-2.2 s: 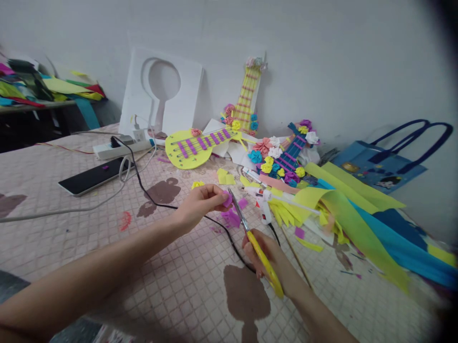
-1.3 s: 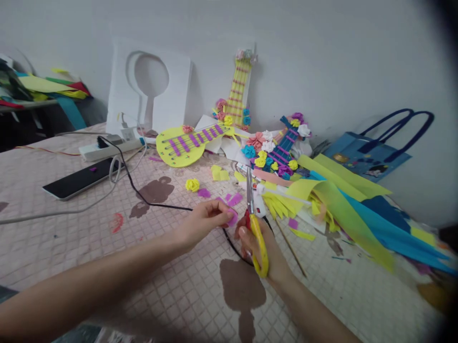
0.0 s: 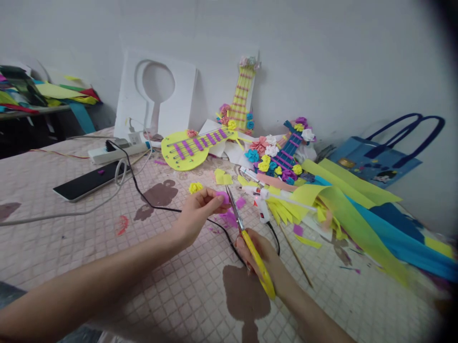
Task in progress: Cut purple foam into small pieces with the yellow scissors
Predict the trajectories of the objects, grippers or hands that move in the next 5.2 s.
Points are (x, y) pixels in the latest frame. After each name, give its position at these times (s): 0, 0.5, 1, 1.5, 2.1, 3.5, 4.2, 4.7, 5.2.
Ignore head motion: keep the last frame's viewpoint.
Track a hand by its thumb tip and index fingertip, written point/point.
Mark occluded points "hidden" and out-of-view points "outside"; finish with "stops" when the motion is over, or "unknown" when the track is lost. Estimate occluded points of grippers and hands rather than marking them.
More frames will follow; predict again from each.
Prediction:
yellow-handled scissors: (248, 238) (245, 238) (245, 237) (253, 230) (262, 228) (267, 225) (261, 226) (246, 237) (246, 238)
small purple foam piece: (224, 199) (223, 199) (223, 199) (229, 211) (239, 239) (240, 235) (235, 217) (225, 199) (222, 198)
left hand: (225, 197)/(221, 201) (226, 197)/(222, 202) (226, 197)/(221, 202) (235, 209)/(227, 213) (241, 235)/(250, 224) (247, 234)/(240, 234) (239, 219)/(230, 223) (230, 199)/(222, 203) (227, 198)/(217, 201)
right hand: (233, 238)/(242, 251) (231, 241)/(244, 250) (232, 240)/(243, 250) (239, 232)/(244, 240) (244, 242)/(247, 238) (244, 234)/(251, 231) (253, 227)/(245, 234) (232, 246)/(243, 252) (234, 244)/(243, 252)

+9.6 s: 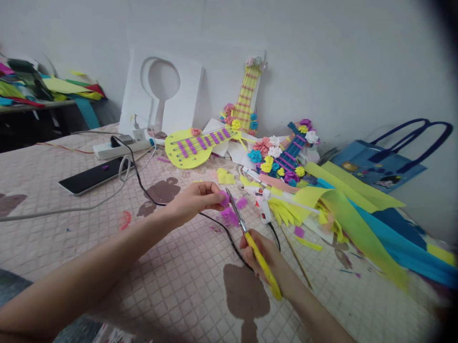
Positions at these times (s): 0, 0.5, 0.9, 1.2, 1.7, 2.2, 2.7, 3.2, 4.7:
yellow-handled scissors: (250, 238) (250, 238) (249, 238) (249, 238) (250, 238) (250, 240) (250, 239) (264, 224) (247, 238)
small purple foam piece: (224, 199) (225, 199) (224, 198) (224, 199) (223, 199) (223, 199) (222, 200) (239, 220) (224, 198)
left hand: (229, 198)/(220, 201) (229, 197)/(220, 201) (228, 198)/(220, 201) (228, 198)/(220, 201) (228, 198)/(220, 201) (226, 199)/(218, 200) (227, 199)/(218, 201) (242, 220)/(233, 223) (229, 197)/(220, 201)
right hand: (237, 247)/(247, 252) (236, 243)/(249, 250) (236, 249)/(246, 252) (237, 246)/(245, 251) (237, 249)/(250, 253) (236, 251)/(247, 255) (240, 248)/(249, 255) (240, 231)/(249, 229) (233, 240)/(243, 247)

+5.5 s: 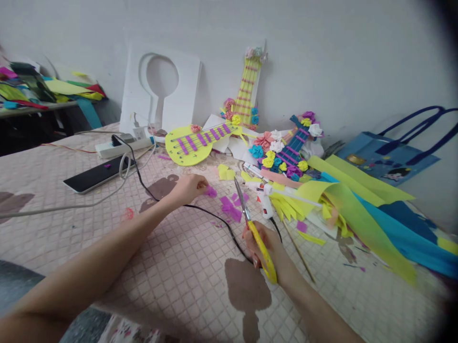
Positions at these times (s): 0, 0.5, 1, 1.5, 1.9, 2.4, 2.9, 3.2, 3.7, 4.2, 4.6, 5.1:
yellow-handled scissors: (252, 227) (255, 223) (258, 222) (259, 220) (267, 219) (269, 218) (268, 218) (268, 218) (269, 218) (267, 218) (278, 217) (276, 217)
small purple foam piece: hidden hidden hidden (219, 194) (235, 202) (245, 227) (246, 224) (246, 225) (248, 225) (248, 223) (253, 216) (251, 218)
left hand: (206, 189)/(207, 189) (223, 200)/(225, 204) (225, 201)/(229, 201) (223, 197)/(223, 197) (239, 208)/(235, 205) (238, 224)/(243, 225) (239, 227)/(244, 233) (240, 229)/(244, 233) (248, 241)/(250, 243) (251, 239)/(246, 242) (245, 234)/(246, 237) (239, 235)/(245, 215)
right hand: (241, 229)/(245, 240) (244, 222)/(248, 235) (251, 221)/(246, 233) (250, 221)/(250, 234) (254, 217)/(251, 232) (249, 227)/(254, 227) (248, 227)/(254, 227) (248, 225)/(254, 226) (248, 223)/(256, 223) (247, 222)/(255, 223) (256, 218)/(263, 219) (254, 220)/(261, 220)

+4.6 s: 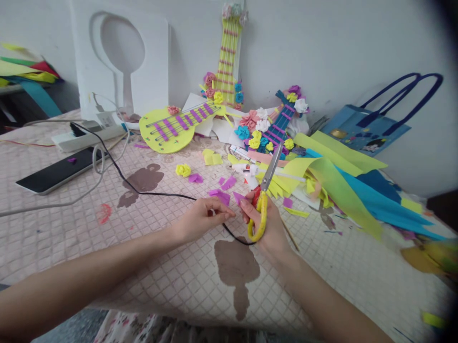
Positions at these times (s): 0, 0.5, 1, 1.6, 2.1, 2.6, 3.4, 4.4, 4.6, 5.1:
yellow-handled scissors: (263, 196) (261, 196) (252, 200) stops
small purple foam piece: (238, 198) (236, 200) (231, 207) (230, 209) (229, 209) (230, 209) (228, 212) stops
left hand: (232, 216)/(233, 219) (226, 218)/(230, 198) (224, 209)/(227, 211) (231, 212)/(223, 209) (230, 205)/(225, 198) (230, 212)/(224, 213) (231, 210)/(224, 213) (233, 219)/(227, 217) (232, 214)/(225, 217) (235, 216)/(227, 221)
right hand: (240, 200)/(249, 200) (238, 202)/(247, 201) (230, 210)/(241, 206) (229, 214)/(239, 208) (228, 216)/(237, 209) (227, 215)/(238, 208) (228, 213)/(239, 207) stops

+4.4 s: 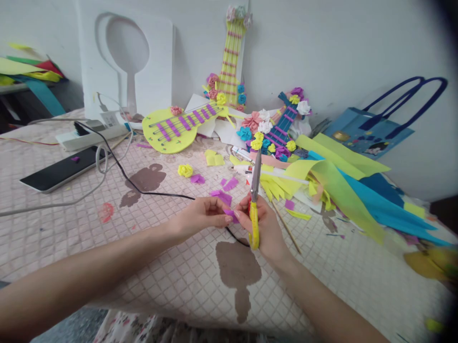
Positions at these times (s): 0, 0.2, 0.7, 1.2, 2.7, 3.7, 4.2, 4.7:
yellow-handled scissors: (254, 203) (255, 203) (254, 204) (253, 204) (237, 216) (233, 218) stops
small purple foam piece: (231, 215) (232, 215) (230, 216) (229, 216) (209, 171) (210, 175) (210, 174) (206, 175)
left hand: (236, 220)/(229, 218) (235, 215)/(227, 219) (237, 217)/(229, 223) (238, 224)/(230, 227) (206, 169)/(203, 176) (207, 172)/(206, 180) stops
right hand: (234, 214)/(242, 208) (234, 213)/(243, 207) (233, 213)/(243, 208) (232, 213)/(242, 209) (223, 223)/(228, 225) (217, 226)/(230, 228) stops

